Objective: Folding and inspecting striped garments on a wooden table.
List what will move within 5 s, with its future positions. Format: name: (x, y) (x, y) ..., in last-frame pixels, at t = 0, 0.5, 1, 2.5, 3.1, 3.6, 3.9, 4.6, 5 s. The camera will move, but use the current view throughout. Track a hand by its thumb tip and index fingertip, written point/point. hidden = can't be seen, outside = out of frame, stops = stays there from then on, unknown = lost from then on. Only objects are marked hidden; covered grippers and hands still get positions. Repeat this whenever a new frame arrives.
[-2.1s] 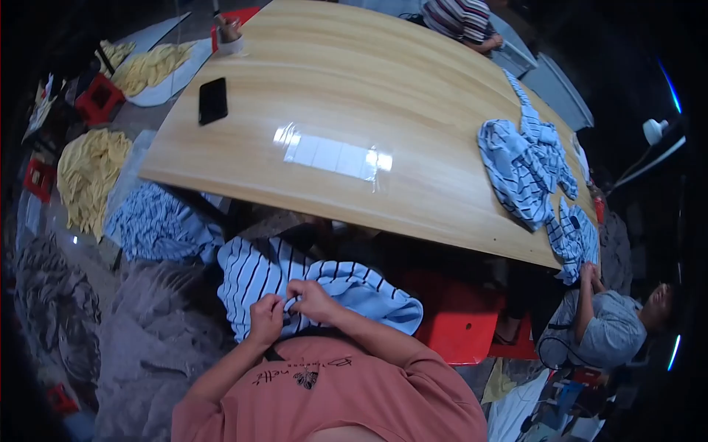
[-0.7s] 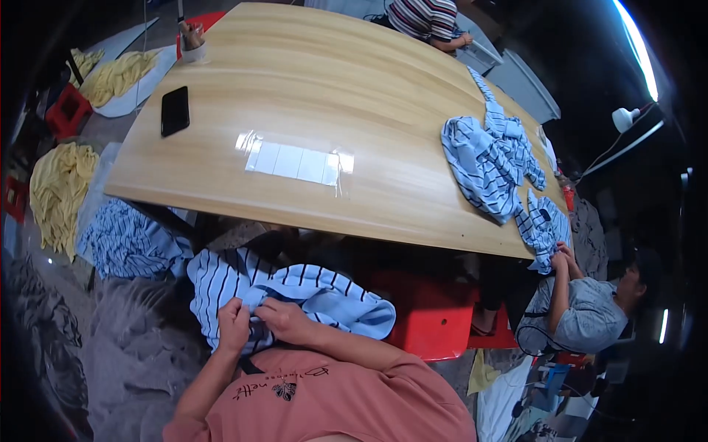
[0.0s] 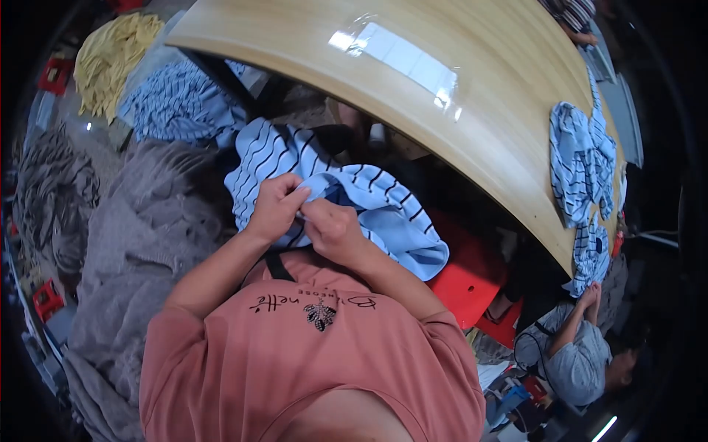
light blue striped shirt: (332, 199) (314, 196) (313, 196) (312, 193) (312, 193) (318, 202) stops
left hand: (307, 188)/(304, 196) (308, 198)/(303, 205) (307, 212)/(307, 215) (297, 210)/(297, 208) (270, 197)/(269, 192) (307, 224)/(300, 207) (313, 218)/(311, 215) (315, 212)/(315, 212) (307, 198)/(311, 209)
right hand: (312, 220)/(304, 212) (318, 225)/(308, 218) (319, 224)/(313, 217) (326, 215)/(316, 206) (327, 213)/(315, 203) (325, 247)/(313, 233) (329, 245)/(321, 235) (325, 239)/(316, 233) (325, 238)/(319, 232)

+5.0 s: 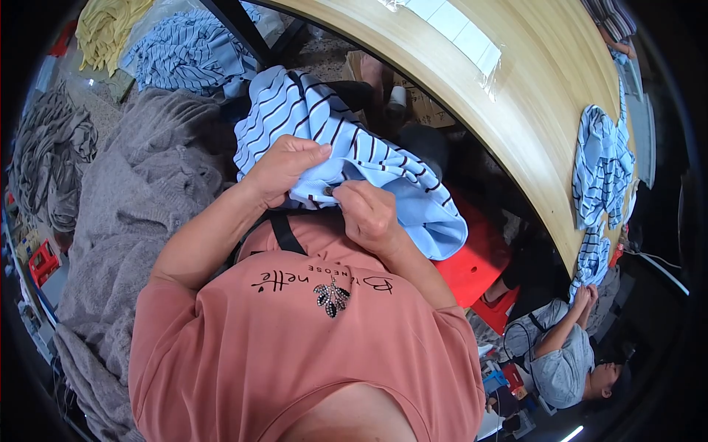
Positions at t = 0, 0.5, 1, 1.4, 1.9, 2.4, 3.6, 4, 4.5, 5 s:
light blue striped shirt: (345, 158) (344, 158) (342, 157) (343, 152) (341, 149) (344, 143) (358, 164) (350, 163) (352, 161) (305, 156)
left hand: (328, 153)/(331, 166) (329, 182)/(333, 179) (324, 183)/(329, 180) (323, 180)/(323, 180) (320, 171)/(322, 169) (311, 173)/(316, 172) (341, 170)/(348, 167) (328, 195)/(336, 188) (340, 184)/(340, 180) (361, 199)/(363, 196)
right hand: (344, 200)/(339, 193) (345, 202)/(339, 192) (342, 204)/(336, 191) (338, 193)/(332, 183) (332, 185)/(333, 175) (341, 170)/(331, 160) (346, 229)/(339, 223) (350, 216)/(345, 209) (355, 218)/(351, 208) (368, 212)/(360, 203)

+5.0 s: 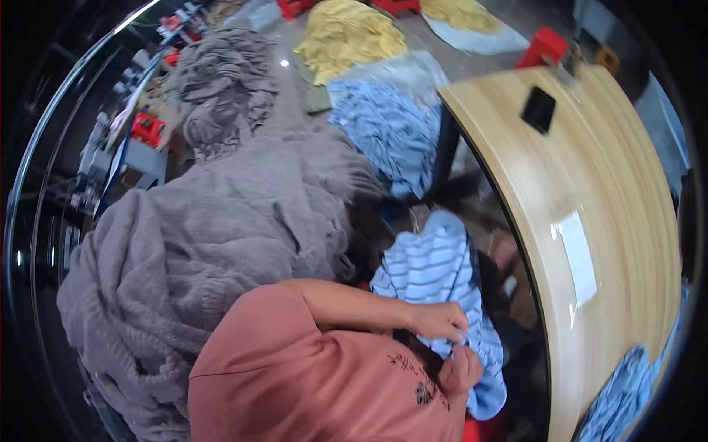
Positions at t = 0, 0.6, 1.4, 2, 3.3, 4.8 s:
light blue striped shirt: (442, 293) (443, 285) (447, 284) (436, 282) (475, 329) (471, 328)
left hand: (456, 343)/(456, 342) (446, 338)/(451, 336) (448, 326)/(447, 323) (453, 323)/(451, 320) (469, 335)/(469, 328) (467, 330)/(465, 332)
right hand: (453, 354)/(456, 346) (453, 348)/(452, 340) (449, 336)/(454, 331) (462, 328)/(463, 317) (447, 357)/(455, 345) (531, 357)/(540, 359)

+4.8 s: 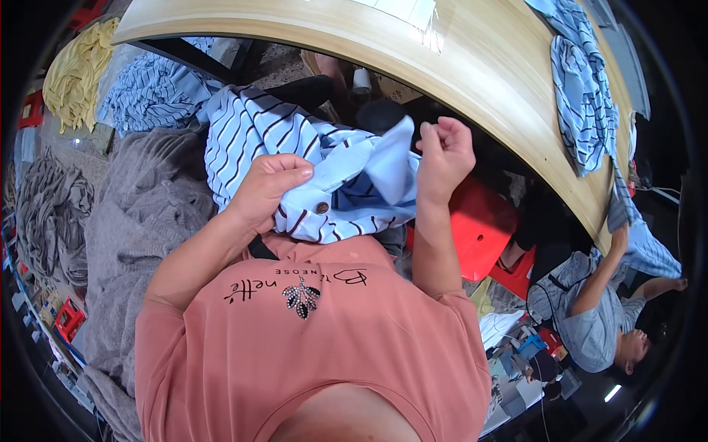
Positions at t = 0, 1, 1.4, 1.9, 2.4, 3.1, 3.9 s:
light blue striped shirt: (315, 166) (305, 157) (310, 159) (318, 157) (314, 157) (313, 156) (300, 155)
left hand: (311, 172)/(313, 175) (312, 184)/(312, 168) (305, 189)/(305, 170) (316, 172)/(317, 175) (315, 185)/(315, 187) (310, 193)/(311, 193) (292, 187)/(292, 184)
right hand: (428, 128)/(441, 122) (364, 212)/(363, 168) (332, 207)/(322, 199) (325, 229)/(317, 222) (326, 223)/(318, 215) (330, 205)/(323, 198) (310, 188)/(310, 181)

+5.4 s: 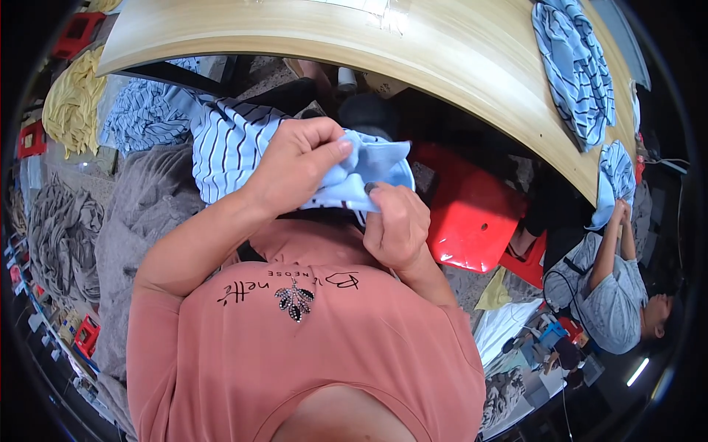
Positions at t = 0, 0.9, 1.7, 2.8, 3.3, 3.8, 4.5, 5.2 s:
light blue striped shirt: (299, 157) (296, 154) (297, 153) (289, 152) (287, 155) (220, 135) (145, 117) (145, 117)
light blue striped shirt: (575, 83) (575, 83) (575, 83) (575, 83) (575, 83) (575, 83) (577, 79) (542, 71)
left hand: (350, 149)/(343, 160) (332, 181)/(328, 179) (293, 186)/(292, 179) (277, 188)/(269, 178) (150, 162)/(143, 146) unknown
right hand: (377, 197)/(375, 182) (348, 194)/(346, 178) (320, 180)/(313, 168) (305, 172)/(287, 157) (297, 180)/(285, 151) (297, 182)/(299, 171) (341, 174)/(342, 171) (345, 154)/(348, 146)

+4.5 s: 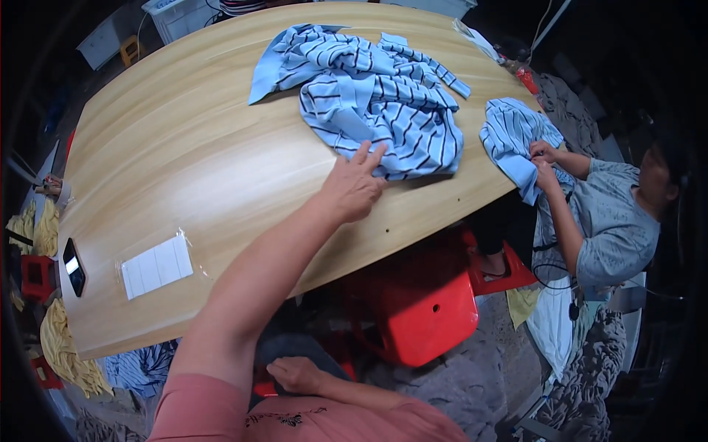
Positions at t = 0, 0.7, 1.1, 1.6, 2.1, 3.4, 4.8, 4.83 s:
light blue striped shirt: (382, 124) (249, 285) (183, 438) (183, 435) outside outside outside outside
left hand: (370, 193)/(377, 182) (146, 338)/(143, 356) outside outside outside (225, 441)/(229, 416) (126, 433)/(134, 431) (140, 417)/(147, 417)
right hand: (276, 373)/(274, 372) (266, 360)/(264, 354) (269, 372)/(254, 355) (243, 381)/(230, 358) (247, 391)/(234, 386) (182, 410)/(170, 398) outside/(168, 415) (193, 422)/(174, 400)

